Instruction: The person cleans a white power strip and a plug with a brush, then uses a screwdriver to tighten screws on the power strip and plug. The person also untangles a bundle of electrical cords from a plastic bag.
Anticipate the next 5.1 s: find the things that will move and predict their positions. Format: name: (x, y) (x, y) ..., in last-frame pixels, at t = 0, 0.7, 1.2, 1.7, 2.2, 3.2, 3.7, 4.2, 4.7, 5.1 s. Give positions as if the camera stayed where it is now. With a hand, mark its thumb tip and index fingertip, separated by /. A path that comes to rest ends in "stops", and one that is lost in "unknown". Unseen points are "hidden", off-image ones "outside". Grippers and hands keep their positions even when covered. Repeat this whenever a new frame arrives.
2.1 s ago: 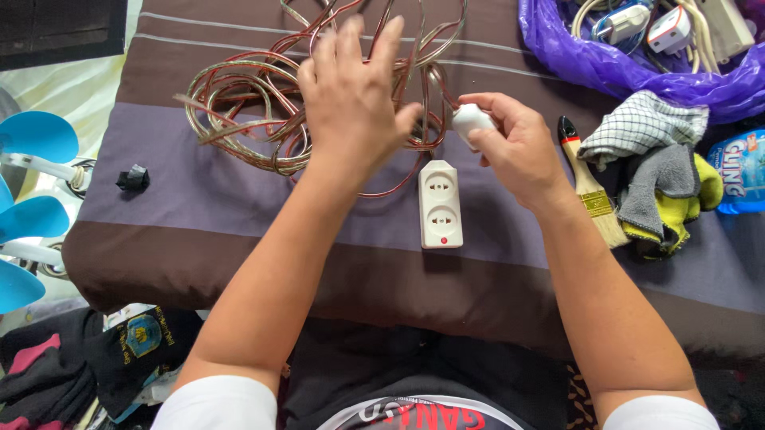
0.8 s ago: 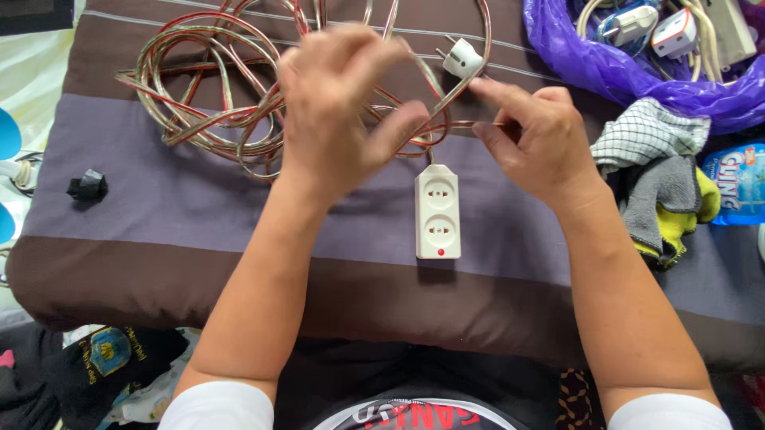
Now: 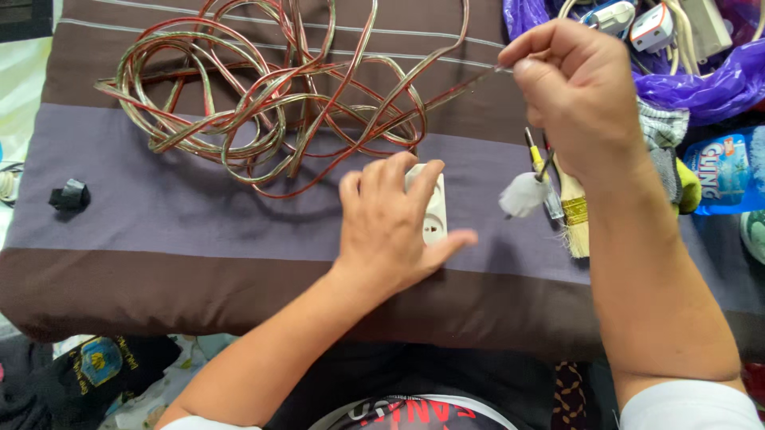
white electrical plug: (524, 195) (504, 147) (438, 171) (444, 143) (440, 147) (439, 134) (438, 127) (437, 147) (426, 145) (426, 142)
white two-socket power strip: (430, 205) (343, 127) (353, 138) stops
tangled red and clear cord: (257, 96) (255, 64) stops
wooden-handled paintbrush: (573, 197) (573, 197) (573, 197) (573, 197) (576, 176) (502, 205) (580, 98) (620, 76) (590, 104) (573, 121)
clear and yellow screwdriver: (544, 179) (544, 179) (556, 137) (554, 134) (539, 167) stops
left hand: (471, 242)/(437, 161) (350, 161)/(330, 109) (452, 197)/(435, 150) (434, 139)/(456, 128) (440, 149)/(455, 128) (423, 110)/(437, 126) (429, 122)/(449, 105) (431, 132)/(457, 108) (411, 122)/(437, 117) (407, 120)/(438, 123)
right hand: (520, 69)/(508, 63) (519, 130)/(531, 111) (526, 139)/(528, 128) (533, 146)/(540, 131) (537, 148)/(553, 131) (469, 208)/(496, 188) (571, 91)/(574, 90) (576, 82)/(577, 78) (572, 104)/(568, 95) (543, 117)/(544, 109)

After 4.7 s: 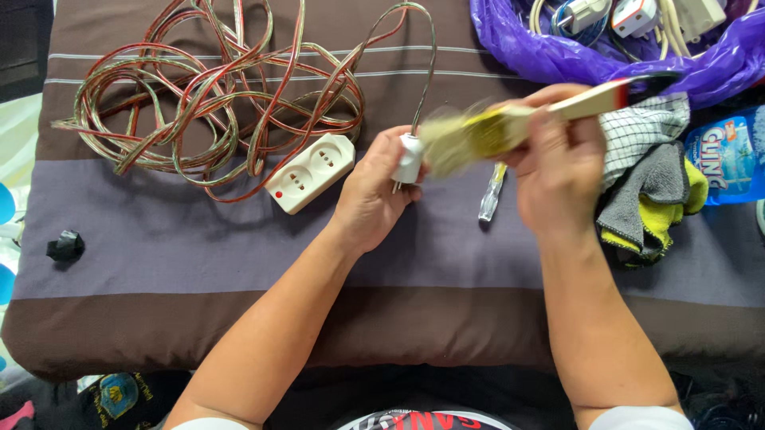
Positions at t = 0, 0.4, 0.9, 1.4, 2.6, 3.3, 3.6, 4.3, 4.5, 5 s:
white electrical plug: (409, 159) (409, 156) (403, 171) (393, 148) (414, 159) (486, 193) (486, 193) (425, 208) (425, 217) (424, 229)
wooden-handled paintbrush: (544, 117) (522, 136) (540, 128) (486, 254) (554, 133) (627, 94) (594, 125) (557, 132) stops
clear and yellow screwdriver: (495, 185) (495, 185) (495, 185) (495, 185) (495, 185) (495, 185) (495, 185) (478, 164) (447, 172) (435, 175)
left hand: (390, 139)/(417, 130) (387, 136)/(421, 136) (379, 134)/(418, 149) (361, 126)/(403, 126) (392, 131)/(425, 138) (428, 171)/(433, 143) (467, 219)/(483, 159) (417, 228)/(427, 190) (419, 237)/(427, 198) (442, 250)/(421, 200)
right hand: (541, 110)/(537, 102) (510, 128)/(512, 118) (517, 130)/(528, 119) (451, 245)/(464, 231) (534, 128)/(542, 120) (622, 75)/(620, 79) (580, 116)/(606, 103) (507, 176)/(509, 150) (486, 192)/(481, 170) (477, 206)/(471, 184)

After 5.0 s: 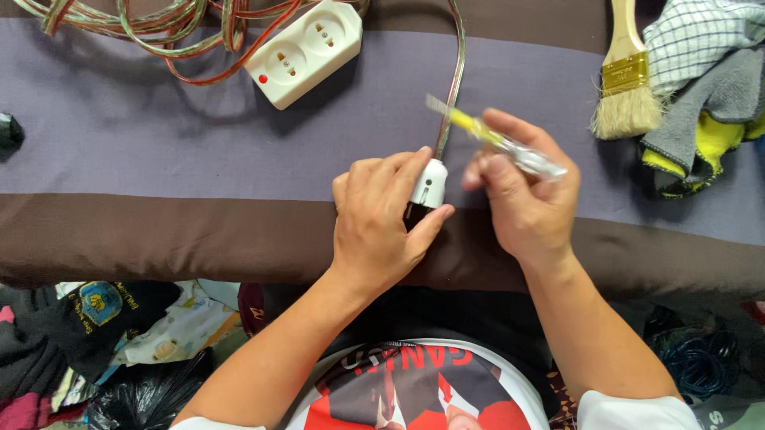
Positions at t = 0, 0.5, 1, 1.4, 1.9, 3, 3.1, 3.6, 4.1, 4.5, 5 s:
clear and yellow screwdriver: (498, 141) (516, 125) (463, 194) (457, 202) (447, 208) (476, 192) (472, 194) (462, 194) (435, 198) (448, 202) (464, 195)
left hand: (448, 210)/(429, 145) (432, 203)/(420, 146) (430, 205)/(417, 153) stops
right hand: (502, 158)/(496, 125) (505, 169)/(527, 140) (449, 195)/(473, 171) (452, 190)/(469, 162) (445, 189)/(462, 165) (471, 174)/(522, 167) (466, 177)/(515, 167) (467, 183)/(504, 165) (468, 192)/(470, 175) (469, 192)/(477, 148) (463, 186)/(489, 133)

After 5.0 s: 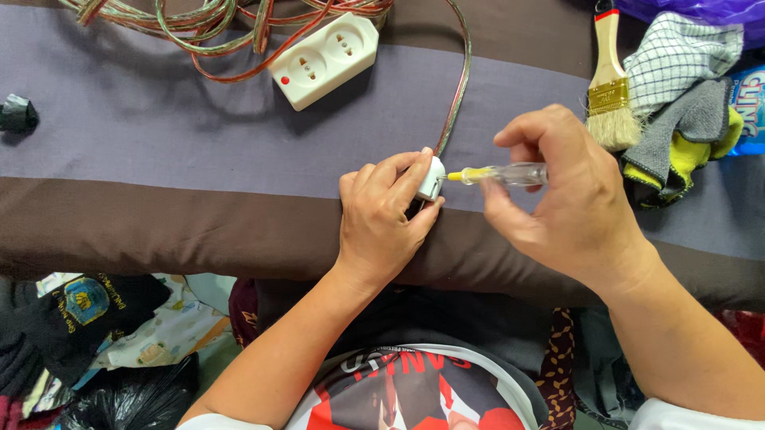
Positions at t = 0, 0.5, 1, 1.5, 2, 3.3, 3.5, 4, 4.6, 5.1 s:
white electrical plug: (433, 179) (432, 180) (432, 181) (432, 179) (431, 178) (451, 141) (457, 147) (466, 162) (468, 173) (465, 178)
clear and yellow screwdriver: (496, 174) (500, 172) (502, 168) (500, 162) (502, 161) (564, 122) stops
white plug cover half: hidden hidden hidden hidden hidden hidden (435, 134) (406, 127) stops
left hand: (438, 202)/(429, 149) (437, 202)/(429, 152) (437, 202)/(429, 153) (437, 202)/(430, 152) (437, 200)/(429, 151) (452, 152)/(446, 125) (447, 147)/(449, 123) (405, 120)/(401, 112) (429, 190)/(422, 157) (452, 211)/(447, 152)
right hand: (479, 181)/(507, 132) (492, 178)/(527, 130) (494, 174)/(567, 161) (481, 166)/(517, 121) (499, 170)/(534, 129) (464, 139)/(450, 130) (465, 140)/(449, 132) (476, 152)/(459, 135) (479, 161)/(473, 143) (474, 168)/(469, 145)

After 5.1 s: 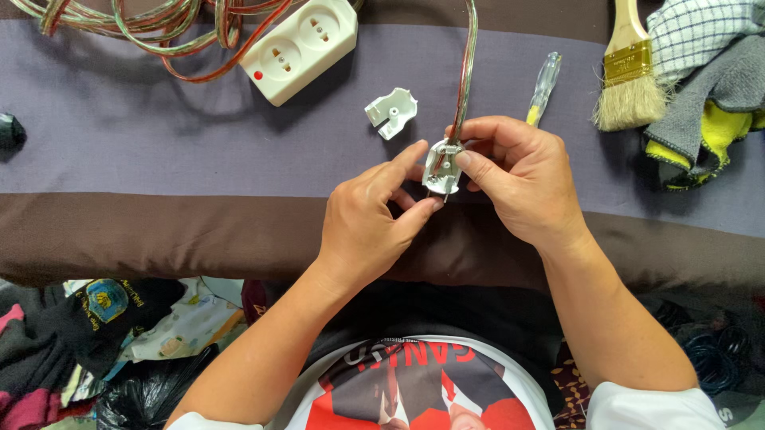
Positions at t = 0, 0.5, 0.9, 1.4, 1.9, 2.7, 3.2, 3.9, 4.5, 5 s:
white electrical plug: (443, 168) (438, 168) (438, 171) (438, 172) (436, 170) (421, 165) stops
wooden-handled paintbrush: (628, 43) (628, 43) (628, 43) (628, 43) (628, 43) (601, 60) (677, 51) (427, 30) (380, 86) (590, 75)
white plug cover half: (391, 112) (391, 112) (391, 112) (391, 112) (391, 112) (391, 112) (377, 113) (381, 114) (365, 118) (388, 88)
left hand: (435, 203)/(425, 140) (434, 196)/(433, 135) (438, 201)/(434, 132) (436, 201)/(435, 131) (441, 200)/(434, 133) (367, 150)/(344, 99) (380, 137)/(362, 86) (398, 133)/(363, 103) (395, 124)/(362, 100) (455, 199)/(405, 159)
right hand: (457, 156)/(451, 131) (455, 158)/(450, 134) (458, 158)/(453, 136) (459, 157)/(447, 133) (452, 167)/(455, 140) (614, 87)/(643, 63) (642, 75)/(672, 41) (417, 73)/(407, 37) (392, 118)/(372, 93) (522, 116)/(542, 66)

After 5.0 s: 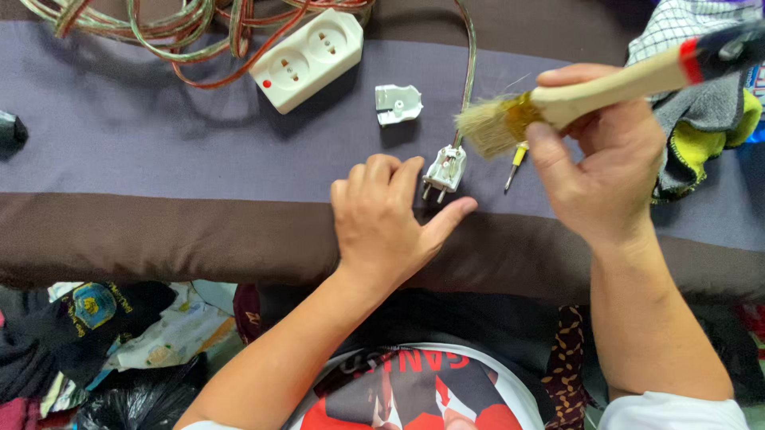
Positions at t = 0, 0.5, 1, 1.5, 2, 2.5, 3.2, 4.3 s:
white electrical plug: (445, 170) (439, 157) (444, 160) (442, 164) (435, 167) (444, 153) (464, 142) (458, 149)
wooden-handled paintbrush: (604, 90) (533, 173) (520, 155) (494, 113) (508, 96) (524, 133) (583, 121) (584, 120)
left hand: (467, 204)/(419, 165) (431, 191)/(424, 157) (434, 191)/(409, 146) (437, 191)/(409, 148) (438, 195)/(406, 149) (439, 198)/(422, 172) stops
right hand: (536, 127)/(557, 79) (476, 187)/(480, 165) (464, 181)/(463, 160) (480, 142)/(469, 120) (467, 148)/(460, 111) (490, 169)/(487, 138) (505, 168)/(511, 134) (504, 143)/(527, 112)

